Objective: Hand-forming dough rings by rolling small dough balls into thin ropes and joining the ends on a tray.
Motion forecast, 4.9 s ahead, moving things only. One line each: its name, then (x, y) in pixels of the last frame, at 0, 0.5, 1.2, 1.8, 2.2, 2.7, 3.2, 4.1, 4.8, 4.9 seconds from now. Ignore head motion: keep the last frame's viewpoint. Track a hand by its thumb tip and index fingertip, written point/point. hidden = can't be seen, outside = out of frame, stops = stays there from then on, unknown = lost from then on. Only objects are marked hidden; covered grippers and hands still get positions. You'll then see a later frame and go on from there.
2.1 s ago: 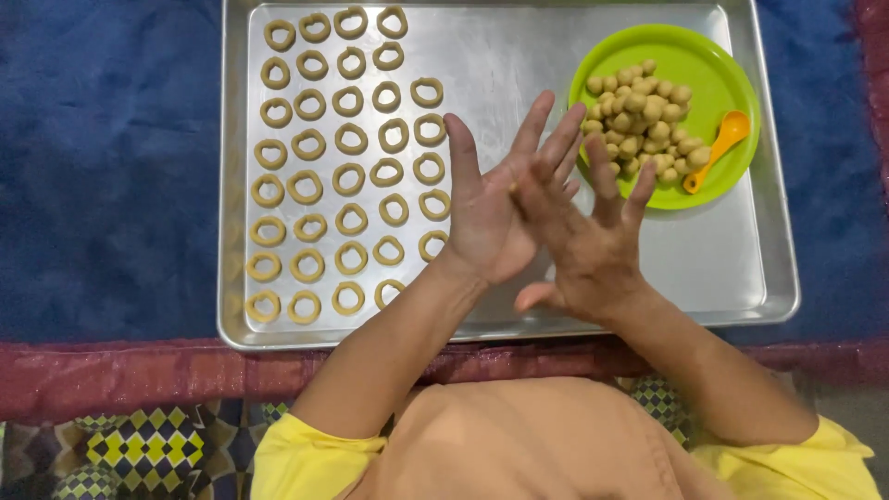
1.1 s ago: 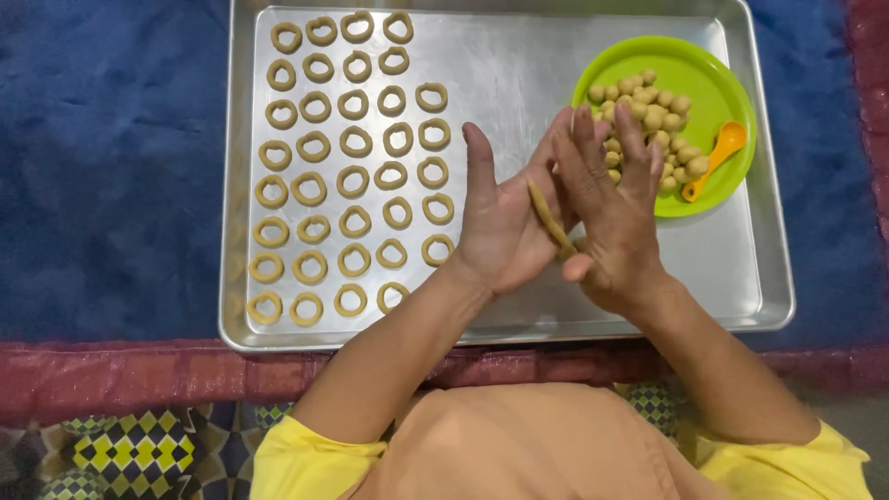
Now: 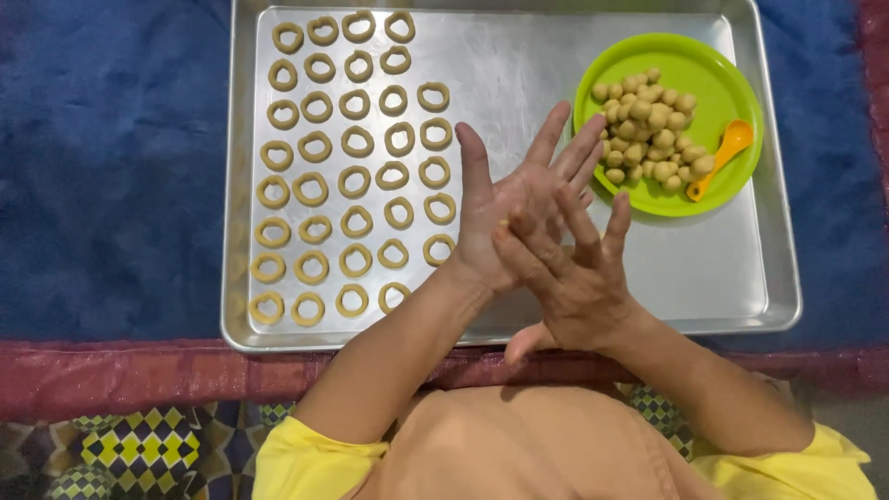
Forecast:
dough piece: (504, 224) (538, 195) (596, 147) (486, 106) (435, 51) (431, 48) (426, 43) (419, 56) stops
dough piece: (595, 230) (595, 230) (595, 230) (595, 230) (595, 230) (595, 230) (595, 230) (594, 230) (518, 202) (505, 197)
left hand: (456, 131)/(570, 102) (453, 132)/(577, 104) (550, 143)/(591, 125) (476, 85)/(469, 66) (406, 37)/(399, 42) (400, 20)/(392, 22) (409, 26)/(403, 25) outside (421, 120)/(526, 85) (411, 133)/(525, 95)
right hand: (496, 356)/(495, 229) (507, 326)/(506, 194) (576, 159)/(586, 146) (504, 137)/(501, 118) (459, 49)/(453, 46) (450, 32)/(475, 37) (434, 34)/(431, 31) (609, 256)/(584, 224) (484, 285)/(481, 194) (501, 282)/(503, 165)

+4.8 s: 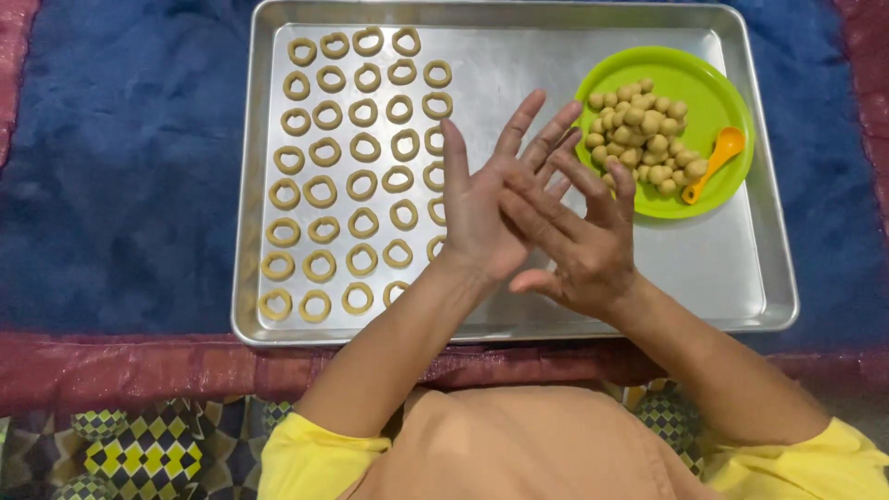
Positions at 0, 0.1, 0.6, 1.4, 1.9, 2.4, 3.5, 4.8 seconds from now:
dough piece: (533, 207) (520, 202) (517, 210) (495, 230) (523, 220) (533, 215) (495, 230) (494, 223)
left hand: (441, 126)/(542, 93) (431, 138)/(541, 103) (434, 148)/(541, 113) (433, 158)/(537, 113) (438, 155)/(543, 127) stops
right hand: (502, 284)/(498, 197) (519, 282)/(520, 169) (515, 299)/(512, 181) (502, 331)/(496, 226) (524, 301)/(518, 186) (536, 279)/(536, 166) (500, 334)/(492, 227) (498, 339)/(486, 227)

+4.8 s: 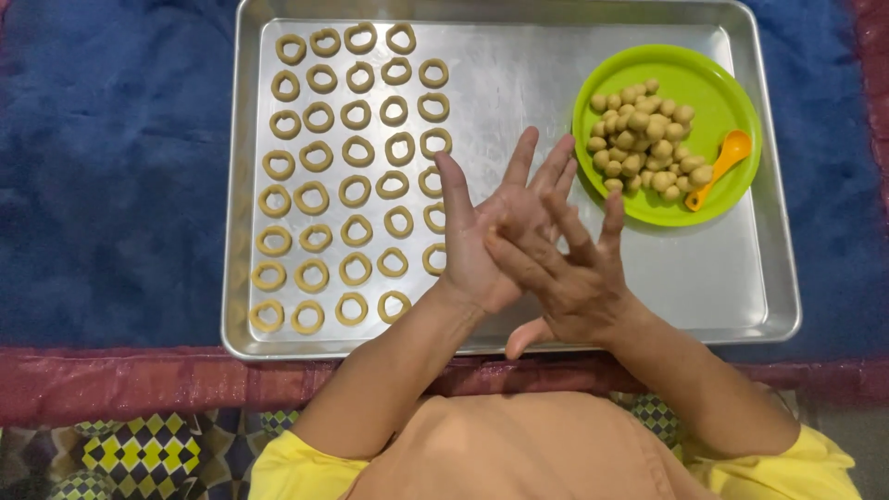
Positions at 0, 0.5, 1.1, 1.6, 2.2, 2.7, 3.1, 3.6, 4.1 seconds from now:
dough piece: (493, 229) (519, 222) (504, 223) (511, 222) (519, 221) (504, 217) (509, 212) (517, 205) (521, 212)
left hand: (433, 164)/(542, 128) (441, 161)/(551, 132) (439, 159)/(551, 131) (442, 160)/(553, 134) (448, 160)/(563, 132) (447, 155)/(557, 130) (446, 159)/(552, 136) (446, 143)/(556, 130) (455, 147)/(574, 136)
right hand: (496, 352)/(485, 237) (517, 310)/(516, 188) (518, 330)/(501, 208) (519, 355)/(495, 224) (532, 326)/(513, 190) (519, 320)/(502, 198) (517, 347)/(496, 214) (522, 300)/(512, 165) (507, 232)/(514, 189)

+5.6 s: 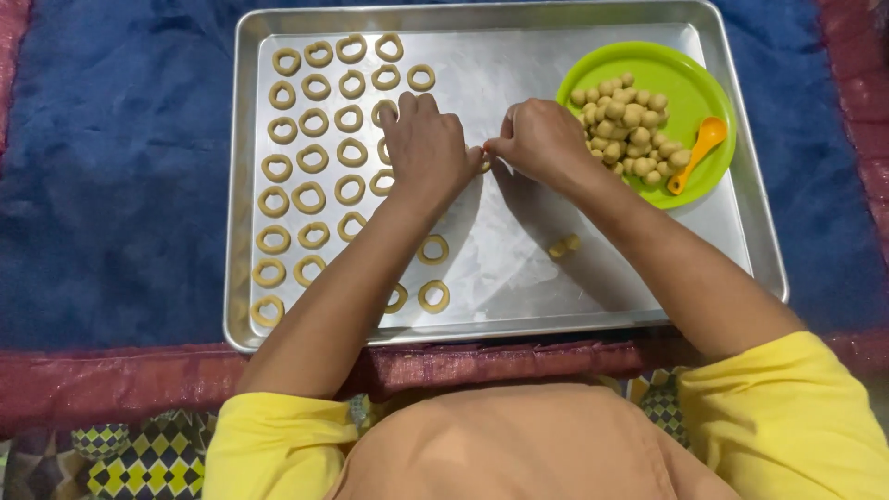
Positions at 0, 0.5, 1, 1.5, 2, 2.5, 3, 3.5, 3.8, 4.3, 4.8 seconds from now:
dough piece: (483, 162) (472, 127) (443, 34) (426, 15) (430, 17) (430, 31) stops
dough piece: (572, 243) (572, 243) (572, 243) (572, 243) (572, 243) (572, 243) (573, 231) (573, 218) (573, 210) (509, 225) (531, 207)
left hand: (479, 145)/(443, 135) (465, 113)/(454, 113) (427, 12)/(419, 8) outside/(409, 1) (414, 10)/(409, 5) (425, 10)/outside outside (491, 81)/(462, 61) (513, 146)/(510, 143) (431, 151)/(508, 126) (432, 151)/(519, 106)
right hand: (494, 147)/(514, 150) (481, 118)/(484, 118) (457, 43)/(456, 42) (435, 24)/(433, 20) (444, 20)/(437, 18) (472, 40)/(465, 35) (570, 252)/(565, 231) (571, 220)/(570, 189) (567, 209)/(567, 183) (541, 164)/(521, 126) (536, 269)/(526, 166)

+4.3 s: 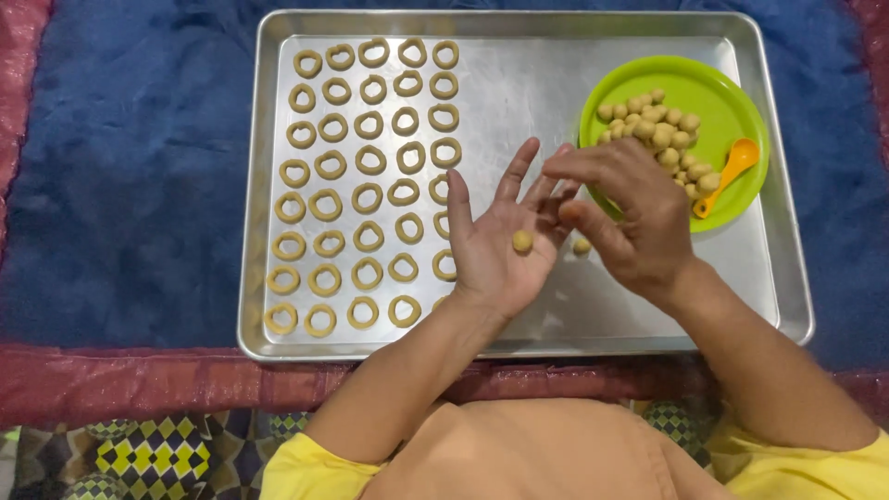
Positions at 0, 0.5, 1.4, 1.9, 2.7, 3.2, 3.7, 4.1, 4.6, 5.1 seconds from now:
dough piece: (522, 242) (546, 227) (515, 241) (498, 249) (541, 229) (541, 229) hidden hidden hidden (527, 247)
left hand: (443, 174)/(528, 146) (445, 177)/(542, 130) (439, 181)/(541, 132) (440, 181)/(539, 137) (447, 176)/(555, 146) (446, 172)/(550, 143) (454, 180)/(556, 144) (452, 179)/(555, 145) (460, 175)/(552, 154) (462, 179)/(569, 158)
right hand: (564, 208)/(544, 161) (550, 315)/(545, 197) (513, 358)/(499, 253) (508, 355)/(495, 250) (546, 298)/(540, 190) (538, 304)/(532, 193) (510, 361)/(499, 250) (517, 351)/(503, 237) (511, 382)/(491, 270) (532, 333)/(518, 215)

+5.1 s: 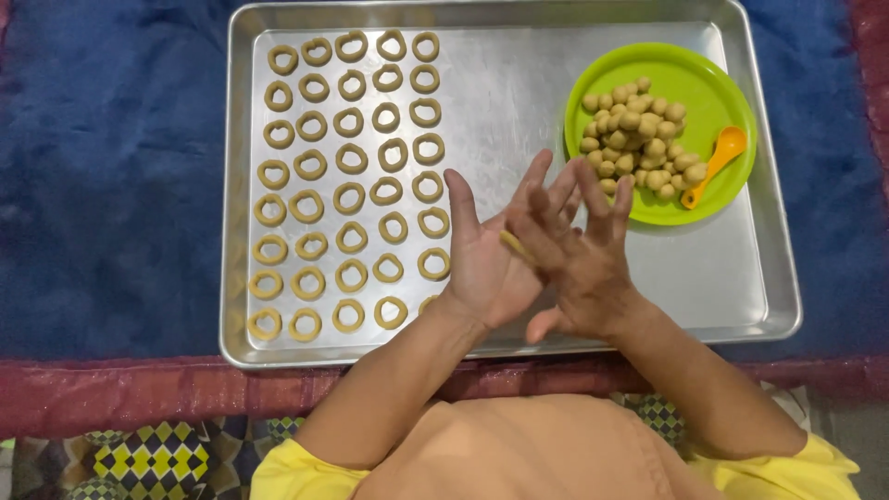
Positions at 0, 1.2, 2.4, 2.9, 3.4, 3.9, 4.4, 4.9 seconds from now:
dough piece: (514, 244) (519, 249) (508, 243) (495, 240) (537, 257) (580, 199) (506, 268) (496, 296)
left hand: (444, 178)/(554, 154) (447, 175)/(555, 152) (452, 177)/(555, 155) (446, 174)/(553, 154) (469, 179)/(589, 159) (576, 212)/(583, 199) (499, 255)/(492, 252) (474, 284)/(456, 280)
right hand: (519, 335)/(502, 214) (521, 332)/(509, 208) (513, 334)/(507, 209) (507, 339)/(493, 223) (575, 280)/(558, 172) (580, 193)/(566, 180) (517, 296)/(509, 278) (522, 273)/(518, 266)

